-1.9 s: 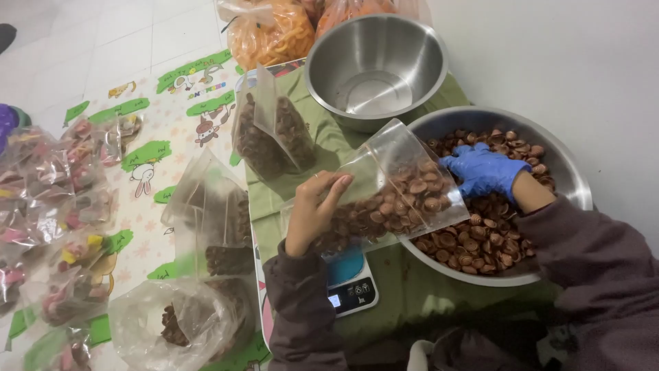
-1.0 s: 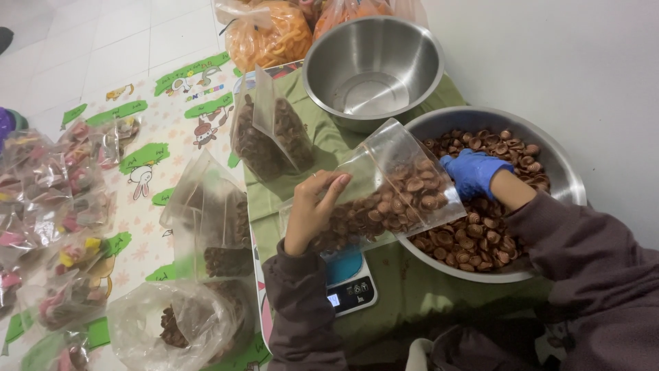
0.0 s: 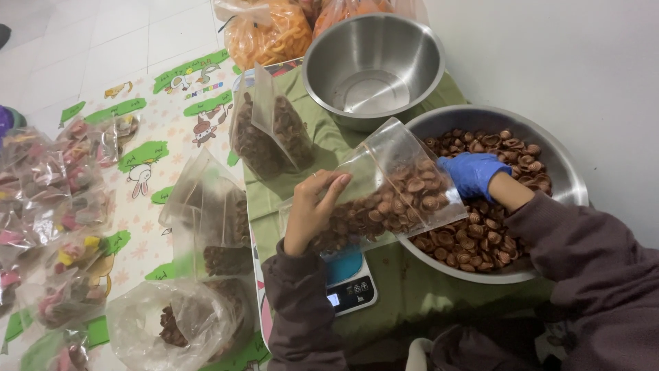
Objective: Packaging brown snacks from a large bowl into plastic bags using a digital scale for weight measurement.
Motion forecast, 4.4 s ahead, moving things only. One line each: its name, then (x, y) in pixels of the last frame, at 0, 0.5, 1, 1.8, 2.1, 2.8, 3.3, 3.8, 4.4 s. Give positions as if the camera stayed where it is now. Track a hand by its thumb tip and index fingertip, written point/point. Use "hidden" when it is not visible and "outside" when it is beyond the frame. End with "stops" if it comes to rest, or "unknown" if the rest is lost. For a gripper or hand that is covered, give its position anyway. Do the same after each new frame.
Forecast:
handful of brown snacks: hidden hidden (449, 149) (456, 145) (456, 144) (454, 123) (445, 140) (448, 143) (447, 147)
right hand: (457, 193)/(443, 167) (456, 190)/(441, 175) (432, 160)/(426, 146) (453, 124)/(441, 117) (455, 116)/(441, 117) (461, 87)/(445, 94) (436, 117)/(433, 115) (430, 123)/(430, 118) (445, 121)/(434, 124)

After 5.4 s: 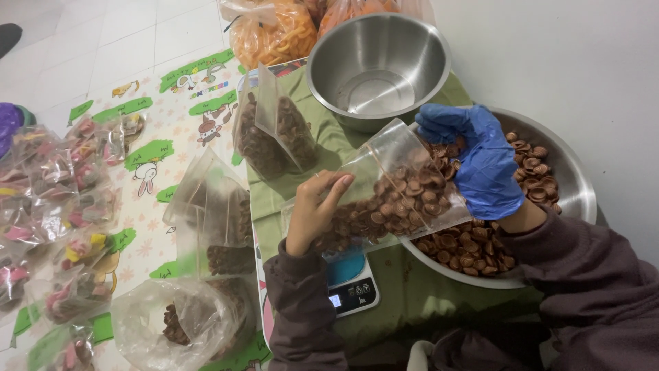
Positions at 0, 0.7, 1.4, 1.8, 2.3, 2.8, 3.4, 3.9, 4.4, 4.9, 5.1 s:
clear zip bag of brown snacks: (381, 198) (381, 197) (381, 198) (380, 198) (381, 198) (379, 201) (350, 175) (353, 187) (352, 185) (344, 188) (337, 188)
left hand: (348, 178)/(352, 177) (347, 178)/(352, 178) (348, 176)/(353, 178) (349, 177)/(354, 177) (350, 177)/(354, 177) (345, 175)/(352, 176) (294, 162)/(311, 172) (307, 168)/(316, 162) (314, 180)/(311, 166) (283, 168)/(296, 163) (274, 172)/(284, 168)
right hand: (462, 115)/(433, 104) (449, 117)/(422, 106) (475, 170)/(453, 160) (474, 178)/(451, 167) (465, 186)/(442, 176) (407, 128)/(378, 125) (368, 161)/(350, 130) (367, 203)/(353, 181) (390, 188)/(381, 178) (385, 201)/(381, 193) (389, 206)/(388, 196)

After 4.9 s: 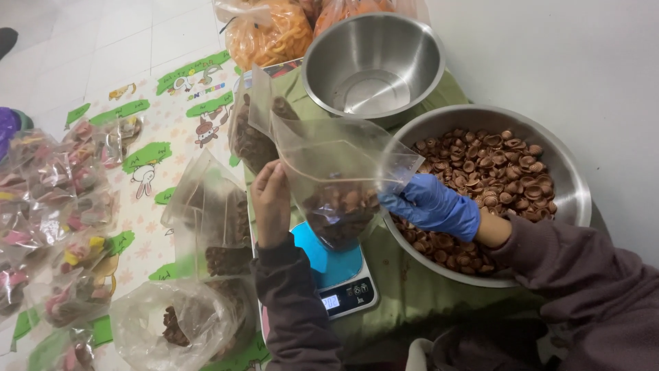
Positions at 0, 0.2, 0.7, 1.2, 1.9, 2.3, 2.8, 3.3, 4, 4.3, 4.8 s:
clear zip bag of brown snacks: (340, 185) (333, 185) (318, 198) (321, 192) (347, 179) (354, 172) (334, 197) (371, 193) stops
handful of brown snacks: hidden hidden hidden hidden hidden hidden hidden hidden hidden (445, 153) (451, 138)
left hand: (279, 166)/(292, 160) (270, 170)/(280, 166) (250, 172)/(249, 162) (258, 170)/(252, 157) (347, 205)/(292, 132) (364, 205)/(312, 135) (322, 213)/(294, 171) (358, 219)/(336, 160) (367, 214)/(346, 152) (372, 211)/(350, 151) (375, 210)/(357, 155)
right hand: (381, 197)/(377, 189) (385, 203)/(384, 192) (368, 221)/(365, 212) (388, 200)/(382, 206) (391, 197)/(381, 187) (375, 200)/(371, 192) (406, 180)/(401, 164) (420, 209)/(418, 207) (405, 206)/(396, 191) (429, 136)/(421, 137) (447, 122)/(444, 116)

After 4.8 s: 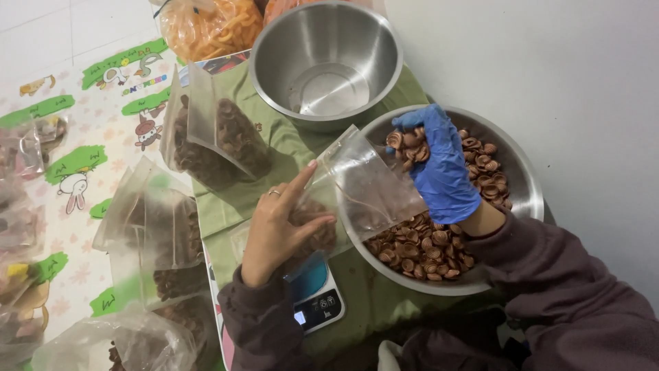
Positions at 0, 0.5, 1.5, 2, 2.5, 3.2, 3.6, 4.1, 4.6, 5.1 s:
handful of brown snacks: (409, 145) (400, 158) hidden hidden hidden hidden hidden hidden hidden hidden
handful of brown snacks: hidden hidden hidden hidden hidden hidden hidden (414, 160) (418, 155) (414, 129)
left hand: (335, 222)/(312, 165) (335, 221)/(313, 163) (330, 220)/(307, 164) (331, 219)/(310, 162) (328, 220)/(306, 162) (326, 216)/(303, 158) (329, 214)/(306, 152) (324, 210)/(301, 154) stops
right hand: (405, 128)/(401, 121) (413, 120)/(399, 131) (394, 152)/(381, 142) (463, 267)/(418, 202) (418, 205)/(407, 144) (412, 196)/(407, 156) (400, 180)/(407, 153) (397, 192)/(393, 161) (400, 152)/(394, 144) (412, 93)/(393, 110)

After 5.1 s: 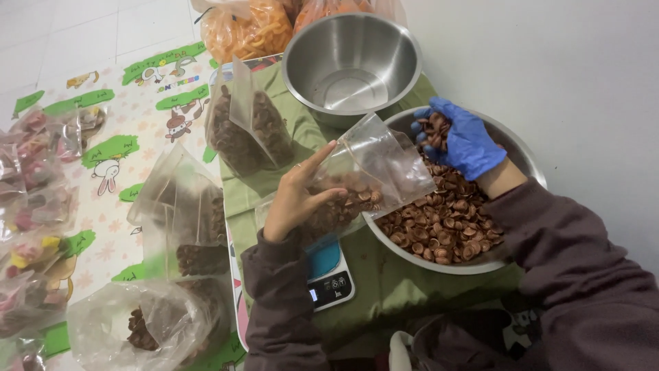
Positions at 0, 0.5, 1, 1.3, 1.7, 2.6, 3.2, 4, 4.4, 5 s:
handful of brown snacks: (436, 131) (428, 122) (422, 128) (423, 129) (421, 132) (416, 143) (425, 138) hidden hidden hidden
right hand: (436, 97)/(417, 113) (437, 88)/(424, 93) (423, 98)/(413, 99) (428, 94)/(410, 103) (427, 95)/(407, 110) (418, 111)/(406, 115) (417, 105)/(405, 103) (418, 183)/(414, 137) (401, 190)/(403, 168) (412, 197)/(398, 178)

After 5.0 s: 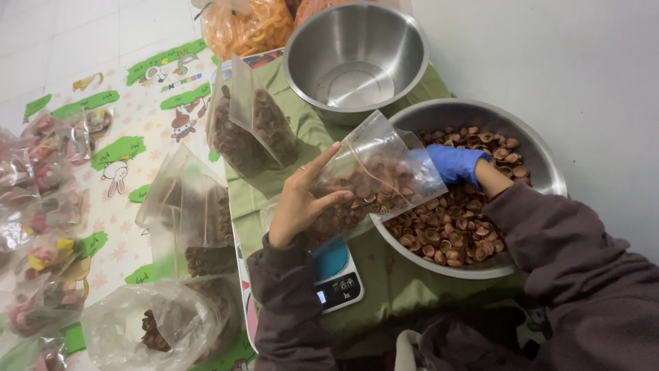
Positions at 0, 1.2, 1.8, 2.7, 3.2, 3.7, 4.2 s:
clear zip bag of brown snacks: (358, 184) (357, 186) (357, 184) (358, 184) (356, 183) (331, 199) (304, 210)
handful of brown snacks: hidden (445, 115) (431, 124) hidden hidden hidden hidden
left hand: (357, 198)/(339, 143) (358, 197)/(340, 140) (358, 196)/(341, 140) (355, 196)/(338, 142) (355, 195)/(332, 137) (320, 222)/(275, 141) (296, 229)/(243, 158)
right hand: (419, 196)/(405, 176) (467, 73)/(445, 99) (456, 77)/(429, 95) (409, 82)/(407, 73) (409, 146)/(393, 123) (368, 161)/(344, 131) (350, 236)/(339, 211)

